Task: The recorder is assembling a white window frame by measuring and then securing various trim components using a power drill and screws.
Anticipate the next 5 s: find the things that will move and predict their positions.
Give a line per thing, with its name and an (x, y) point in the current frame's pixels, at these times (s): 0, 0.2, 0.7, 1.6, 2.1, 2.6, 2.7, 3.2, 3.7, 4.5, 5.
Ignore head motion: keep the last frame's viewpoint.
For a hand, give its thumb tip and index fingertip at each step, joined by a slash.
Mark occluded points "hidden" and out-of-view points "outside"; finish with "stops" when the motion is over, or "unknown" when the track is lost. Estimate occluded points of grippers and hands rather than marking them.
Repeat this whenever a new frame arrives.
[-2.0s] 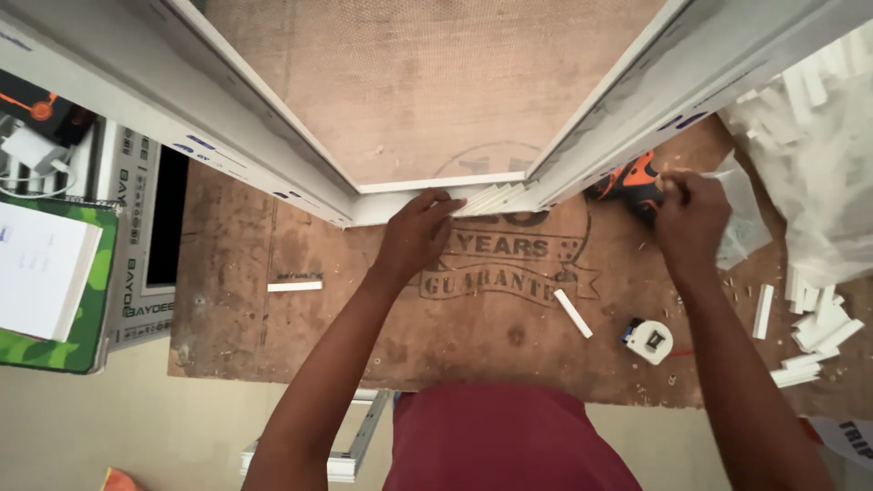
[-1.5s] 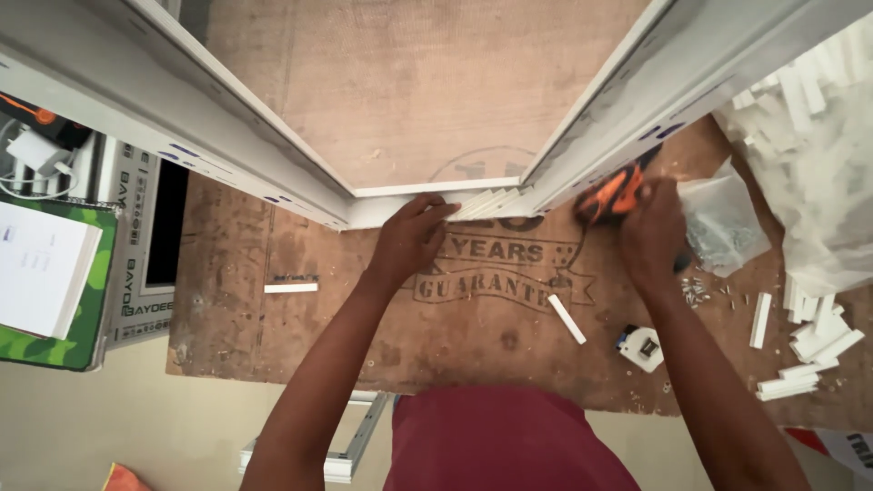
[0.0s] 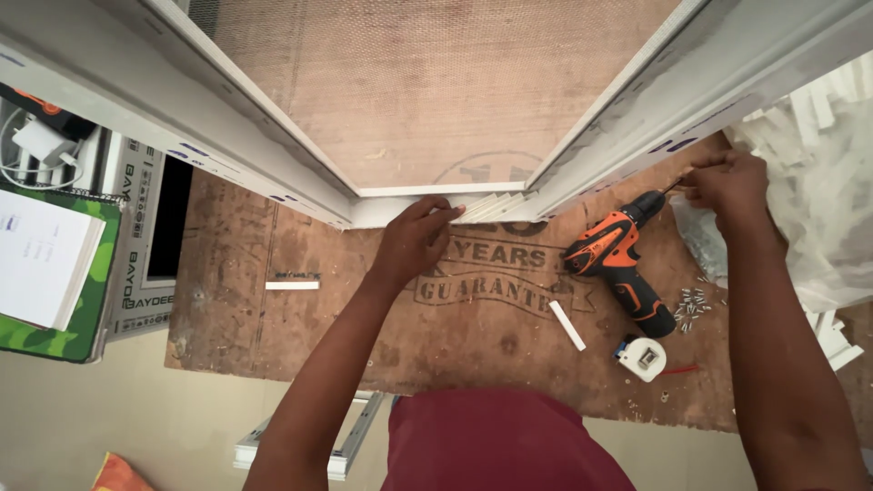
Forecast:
orange and black cordless drill: (617, 256) (617, 256) (615, 253) (565, 333) (542, 241) (529, 219) (531, 217) (531, 214) (534, 214) (531, 211) (523, 204)
small metal screw: (681, 180) (681, 178) (678, 182) (517, 225) (430, 214) (426, 208) (428, 208) (430, 209) (433, 210) (431, 210) (422, 209)
right hand: (689, 171)/(696, 167) (697, 168)/(697, 164) (607, 308)/(628, 239) (536, 376)/(572, 328) (491, 267)/(506, 237) (472, 235)/(506, 209) (474, 235)/(509, 211) (477, 233)/(514, 212) (481, 231)/(519, 212) (474, 226)/(521, 206) (469, 225)/(506, 195)

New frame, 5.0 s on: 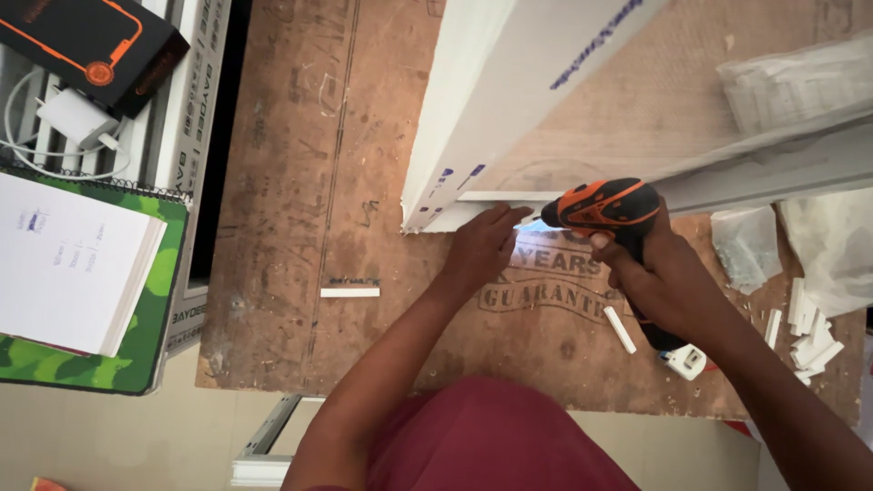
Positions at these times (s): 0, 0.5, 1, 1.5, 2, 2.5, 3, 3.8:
orange and black cordless drill: (617, 218) (615, 216) (606, 223) (605, 223) (680, 284) (689, 411) (692, 410) (712, 356)
left hand: (515, 232)/(528, 208) (515, 233)/(527, 209) (514, 233)/(528, 210) (515, 232)/(528, 213) (517, 238)/(530, 211) (639, 306)/(656, 289) (660, 287)/(667, 285) (548, 268)/(546, 253)
right hand: (597, 241)/(619, 211) (596, 241)/(621, 208) (589, 248)/(616, 215) (588, 248)/(615, 216) (661, 311)/(673, 284) (677, 435)/(696, 409) (685, 429)/(703, 422) (700, 375)/(682, 339)

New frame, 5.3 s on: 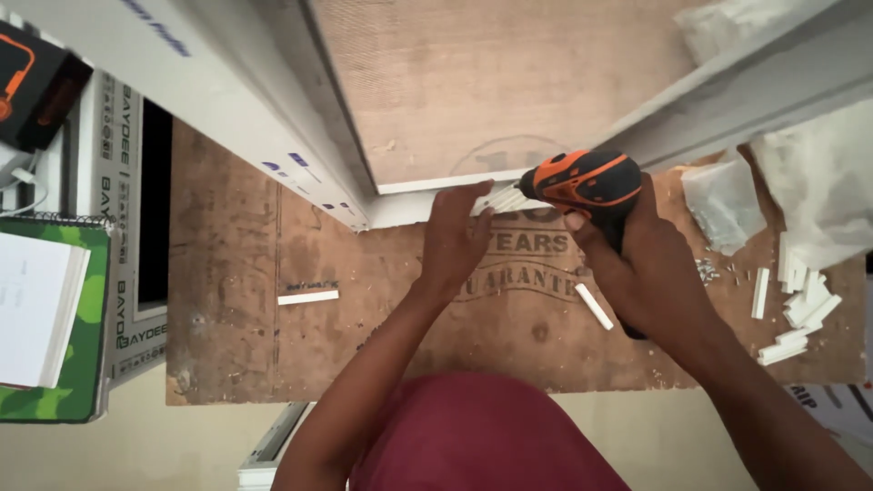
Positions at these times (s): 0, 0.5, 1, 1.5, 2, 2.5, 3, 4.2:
orange and black cordless drill: (593, 191) (586, 181) (581, 181) (580, 180) (582, 180) (572, 182) (567, 186) (637, 272)
left hand: (488, 212)/(487, 182) (507, 213)/(505, 185) (505, 211)/(499, 187) (506, 211)/(499, 187) (502, 210)/(498, 185) (501, 211)/(498, 185) (502, 210)/(498, 185) (499, 219)/(500, 198)
right hand: (573, 220)/(607, 183) (567, 206)/(600, 176) (561, 207)/(596, 173) (561, 206)/(596, 175) (563, 207)/(600, 172) (555, 208)/(593, 172) (551, 213)/(589, 177) (622, 297)/(660, 280)

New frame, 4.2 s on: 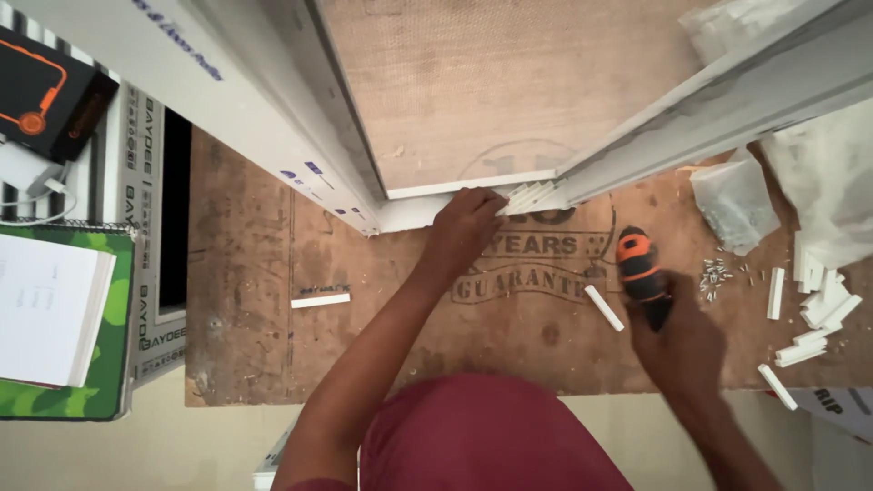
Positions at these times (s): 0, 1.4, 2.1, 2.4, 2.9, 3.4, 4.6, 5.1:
orange and black cordless drill: (642, 276) (576, 294) (573, 292) (570, 290) (547, 296) (554, 305) stops
short white plastic strip: (604, 307) (604, 307) (604, 307) (604, 307) (604, 307) (597, 296) hidden (450, 216)
left hand: (503, 223)/(504, 202) (460, 227)/(460, 206) (448, 228)/(450, 205) (447, 226)/(451, 214) (449, 228)/(453, 216) (466, 250)/(464, 213) (436, 225)/(442, 214) (436, 228)/(447, 211)
right hand: (627, 300)/(665, 283) (562, 333)/(582, 294) (553, 335)/(579, 291) (567, 327)/(583, 284) (540, 328)/(562, 293) (594, 310)/(604, 295) (518, 286)/(519, 265) (466, 233)/(458, 203)

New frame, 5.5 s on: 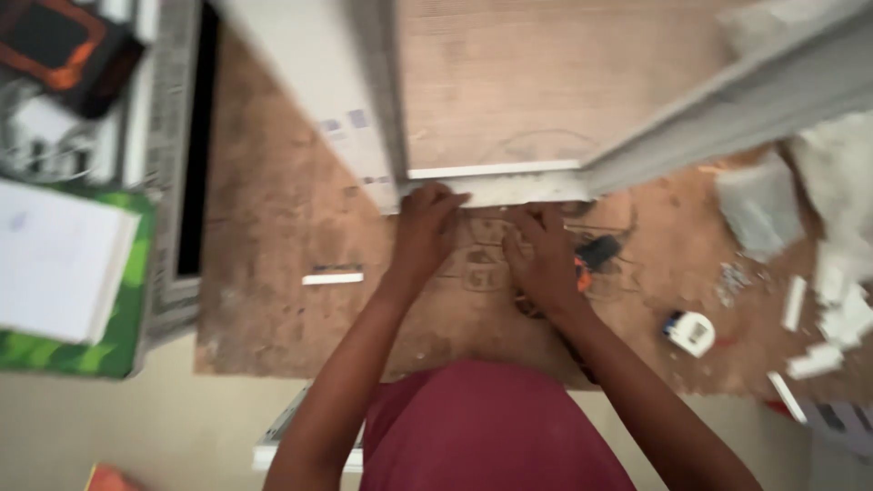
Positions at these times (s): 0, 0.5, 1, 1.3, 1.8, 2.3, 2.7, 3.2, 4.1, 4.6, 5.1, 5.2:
orange and black cordless drill: (580, 277) (580, 277) (580, 277) (580, 277) (580, 277) (580, 277) (580, 277) (545, 299) (485, 256) (439, 212) (431, 199) (427, 198)
short white plastic strip: (477, 194) (489, 190) (485, 194) (487, 196) (482, 195) (481, 192) (481, 193) (475, 196) (453, 197) stops
small metal screw: hidden hidden (690, 296) (691, 268) (633, 224) (632, 223) (636, 224) (636, 223) (459, 208) (433, 201) stops
left hand: (456, 216)/(468, 199) (457, 211)/(468, 196) (456, 212)/(466, 197) (462, 209)/(465, 202) (455, 212)/(465, 198) (455, 212)/(464, 198) (454, 213)/(464, 199) (456, 214)/(463, 201) (449, 215)/(449, 187) stops
right hand: (509, 238)/(509, 214) (716, 288)/(721, 275) (697, 299)/(700, 293) (695, 275)/(696, 264) (643, 221)/(642, 213) (642, 218)/(644, 215) (638, 234)/(645, 222) (546, 328)/(585, 268) (547, 283)/(580, 246) (512, 233)/(533, 189) (499, 226)/(526, 184) (495, 223)/(524, 184)

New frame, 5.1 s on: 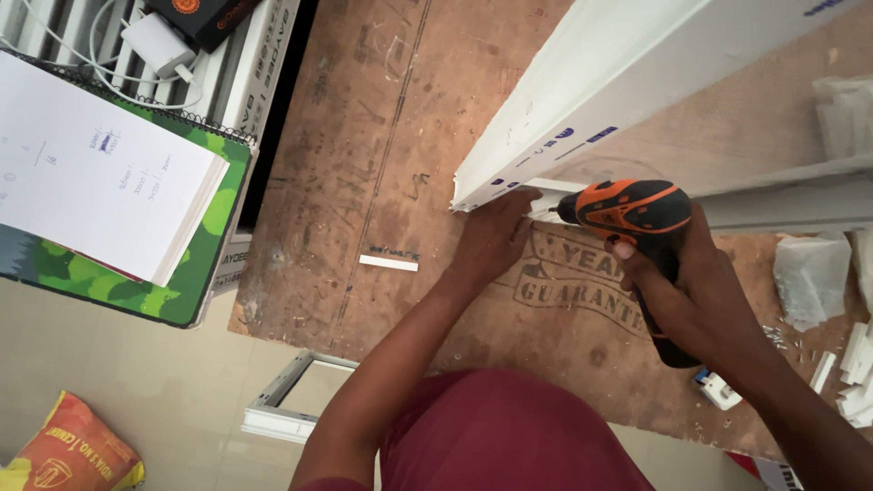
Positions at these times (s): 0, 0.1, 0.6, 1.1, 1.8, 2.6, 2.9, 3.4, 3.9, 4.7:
orange and black cordless drill: (638, 222) (639, 221) (633, 219) (630, 215) (624, 210) (621, 216) (617, 218) (614, 220) (644, 211) (614, 365)
right hand: (617, 251)/(647, 216) (616, 248)/(645, 215) (613, 247)/(641, 211) (608, 235)/(640, 212) (612, 238)/(636, 201) (602, 241)/(637, 210) (604, 244)/(633, 209) (597, 246)/(631, 218) (628, 250)/(669, 220) (616, 404)/(632, 369)

